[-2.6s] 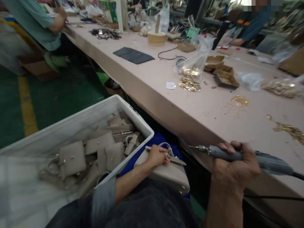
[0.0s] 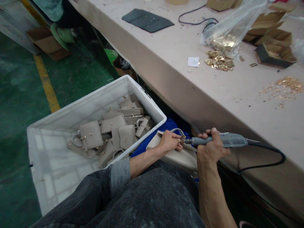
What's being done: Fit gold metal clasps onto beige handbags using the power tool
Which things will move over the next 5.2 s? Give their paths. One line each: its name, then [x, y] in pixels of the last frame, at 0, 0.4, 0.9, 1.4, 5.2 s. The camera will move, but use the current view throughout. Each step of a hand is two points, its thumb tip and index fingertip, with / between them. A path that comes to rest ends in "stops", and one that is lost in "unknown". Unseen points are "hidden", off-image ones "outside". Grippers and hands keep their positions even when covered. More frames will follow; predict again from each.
gray corded electric screwdriver: [219, 141] [221, 141] [219, 141] [211, 138] outside
left hand: [181, 141]/[185, 140] [179, 141]/[185, 141] [180, 142]/[184, 143] [181, 142]/[184, 142] [184, 133]/[184, 139]
right hand: [213, 129]/[216, 134] [212, 129]/[216, 133] [208, 128]/[209, 132] [196, 126]/[197, 130] outside

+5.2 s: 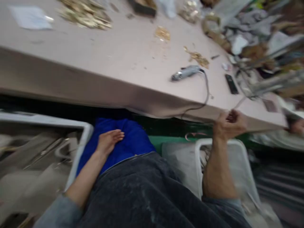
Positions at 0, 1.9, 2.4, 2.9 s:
beige handbag with gold stud: hidden hidden [232, 193] [238, 158]
left hand: [121, 128]/[125, 134] [127, 134]/[129, 132] [125, 133]/[127, 132] [133, 139]/[136, 134]

